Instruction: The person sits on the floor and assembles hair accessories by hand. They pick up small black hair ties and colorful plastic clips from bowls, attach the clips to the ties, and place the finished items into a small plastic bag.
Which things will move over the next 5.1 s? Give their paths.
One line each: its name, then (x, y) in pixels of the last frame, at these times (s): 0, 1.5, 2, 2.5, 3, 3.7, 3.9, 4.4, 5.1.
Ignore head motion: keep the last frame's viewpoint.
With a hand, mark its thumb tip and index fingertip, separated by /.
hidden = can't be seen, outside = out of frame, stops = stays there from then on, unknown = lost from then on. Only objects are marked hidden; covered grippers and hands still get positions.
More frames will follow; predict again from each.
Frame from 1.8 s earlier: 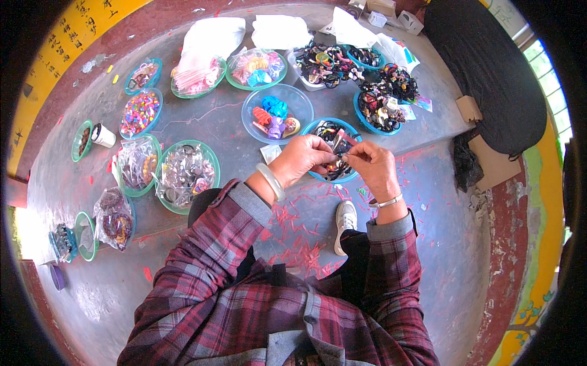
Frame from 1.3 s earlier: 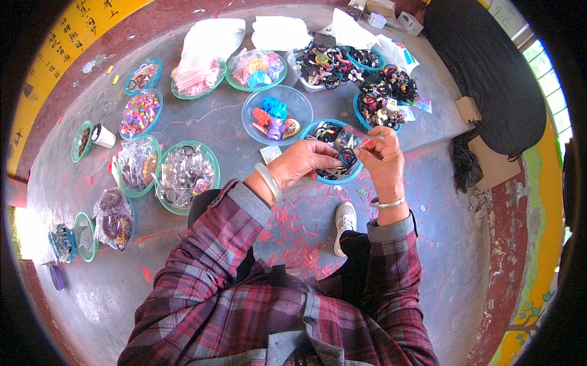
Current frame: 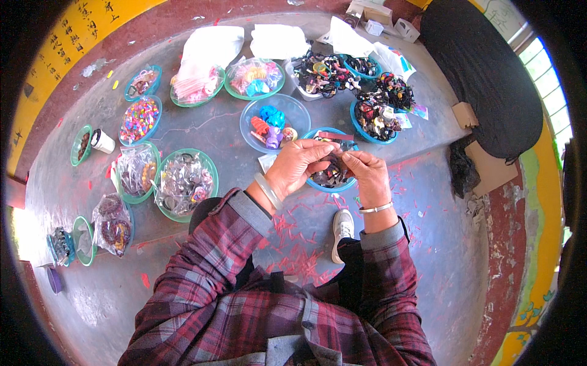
small clear bag of black hair ties: (333, 163) (335, 167) (335, 169) (333, 170) (331, 173) stops
red adhesive backing strip: (335, 136) (339, 152) (339, 156) hidden hidden hidden hidden hidden hidden
left hand: (327, 146)/(336, 148) (328, 149)/(338, 152) (328, 151)/(339, 155) (330, 159)/(335, 158) (331, 169)/(338, 162) (331, 174)/(335, 170) (329, 176)/(332, 173) (330, 176)/(329, 176) (330, 174)/(333, 171)
right hand: (345, 156)/(342, 154) (354, 156)/(350, 156) (358, 152)/(355, 152) (343, 160)/(342, 157) (340, 165)/(341, 166) (337, 169)/(340, 170) (338, 170)/(339, 171) unknown

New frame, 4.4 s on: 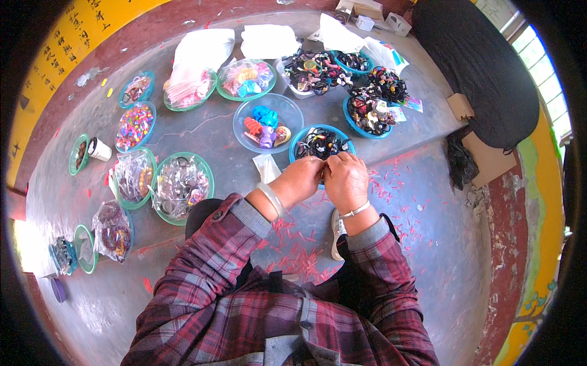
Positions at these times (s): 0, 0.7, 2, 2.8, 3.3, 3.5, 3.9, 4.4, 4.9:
small clear bag of black hair ties: (323, 171) (323, 172) (323, 167) (324, 168) (324, 168) (323, 170) (324, 170) (322, 165) (311, 158)
left hand: (323, 173)/(323, 173) (323, 170)/(326, 167) (323, 155)/(326, 152) (322, 161)/(331, 151) (322, 157)/(326, 152) (321, 159)/(326, 150) (324, 159)/(327, 154) (320, 150)/(329, 152) (302, 134)/(311, 137)

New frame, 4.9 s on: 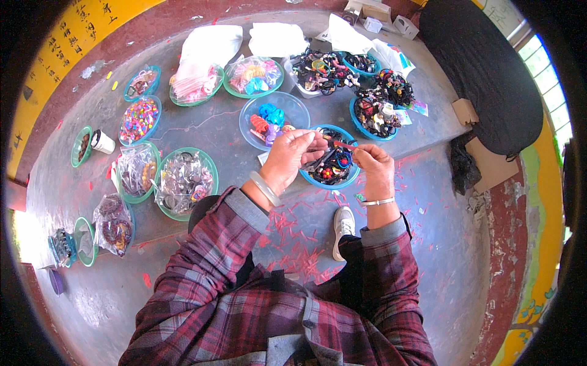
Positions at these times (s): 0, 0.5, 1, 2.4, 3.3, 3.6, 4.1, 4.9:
small clear bag of black hair ties: (318, 157) (306, 151) (310, 155) (333, 164) (334, 165) (334, 167) stops
left hand: (310, 133)/(319, 137) (294, 126)/(303, 127) (298, 129)/(307, 131) (317, 138)/(328, 142) (329, 149)/(336, 149) (326, 149)/(333, 151) (324, 149)/(333, 148) (316, 140)/(328, 143)
right hand: (358, 151)/(355, 149) (394, 169)/(394, 169) (406, 196)/(410, 198) (348, 162)/(348, 153) (353, 154)/(351, 154) (352, 155)/(351, 153) (350, 158)/(347, 151) (353, 158)/(348, 157)

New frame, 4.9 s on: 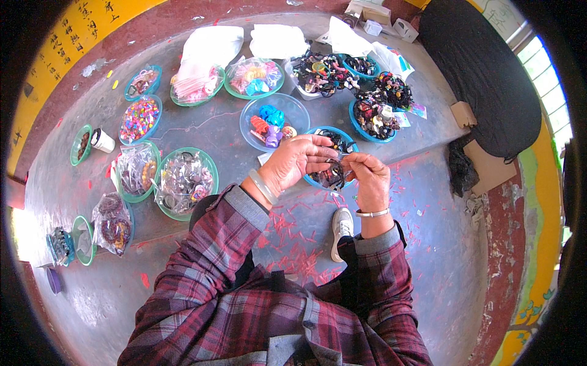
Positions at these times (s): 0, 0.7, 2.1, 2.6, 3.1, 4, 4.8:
small clear bag of black hair ties: (332, 171) (336, 165) (331, 172) (335, 177) (329, 150) (186, 173) (173, 185)
left hand: (317, 141)/(328, 144) (326, 148)/(331, 150) (334, 157)/(336, 160) (330, 155)/(334, 159) (314, 131)/(320, 133) (176, 174)/(180, 172) (168, 186)/(168, 184)
right hand: (353, 159)/(348, 158) (354, 153)/(353, 143) (347, 159)/(343, 158) (354, 156)/(347, 158) (343, 159)/(341, 158) (340, 166)/(335, 167) (323, 171)/(319, 173)

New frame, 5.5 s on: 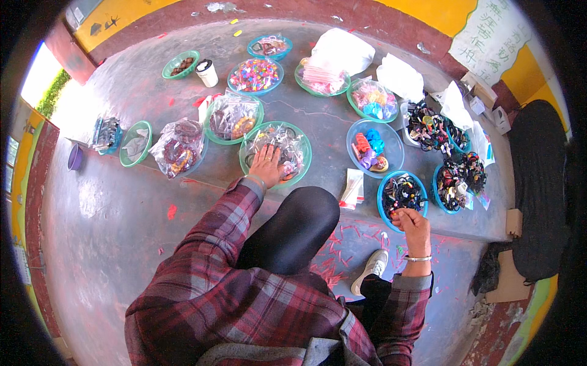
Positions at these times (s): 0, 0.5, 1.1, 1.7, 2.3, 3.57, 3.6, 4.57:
empty clear bag with red strip: (352, 189) (352, 189) (352, 189) (352, 189) (349, 187) (420, 214) (420, 213) (417, 219)
left hand: (283, 167)/(275, 149) (279, 164)/(270, 145) (294, 134)/(290, 131) (352, 194)/(344, 190) (342, 188)/(337, 183) (410, 210)/(413, 211) (409, 209)/(413, 210) (407, 217)/(409, 216)
right hand: (402, 213)/(398, 211) (399, 214)/(395, 212) (444, 210)/(435, 211) (459, 221)/(450, 224) (459, 228)/(449, 230) (431, 210)/(428, 210) (431, 210)/(428, 210) (422, 212)/(422, 214)

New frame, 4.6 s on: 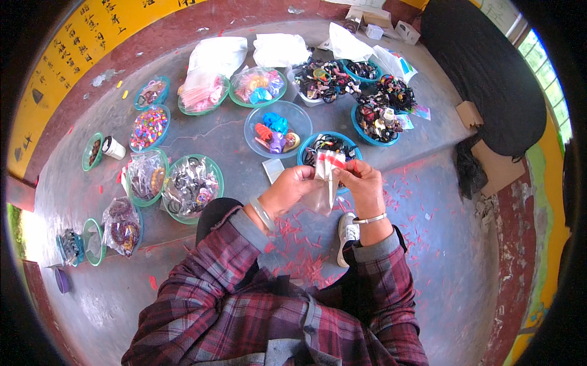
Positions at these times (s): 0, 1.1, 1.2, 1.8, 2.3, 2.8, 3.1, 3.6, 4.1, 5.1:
empty clear bag with red strip: (326, 181) (317, 177) (317, 177) (312, 167) stops
left hand: (323, 182)/(327, 179) (310, 166)/(318, 171) (310, 167)/(318, 171) (303, 160)/(314, 166) (306, 162)/(315, 167) (301, 158)/(311, 160) (311, 163)/(318, 169) (303, 158)/(312, 163) unknown
right hand: (337, 169)/(340, 169) (325, 179)/(330, 179) (325, 181)/(329, 180) (331, 180)/(332, 172) (327, 191)/(329, 187) (331, 185)/(331, 183) (346, 168)/(352, 152) (385, 152)/(352, 144) (347, 180)/(354, 144) (435, 152)/(431, 144)

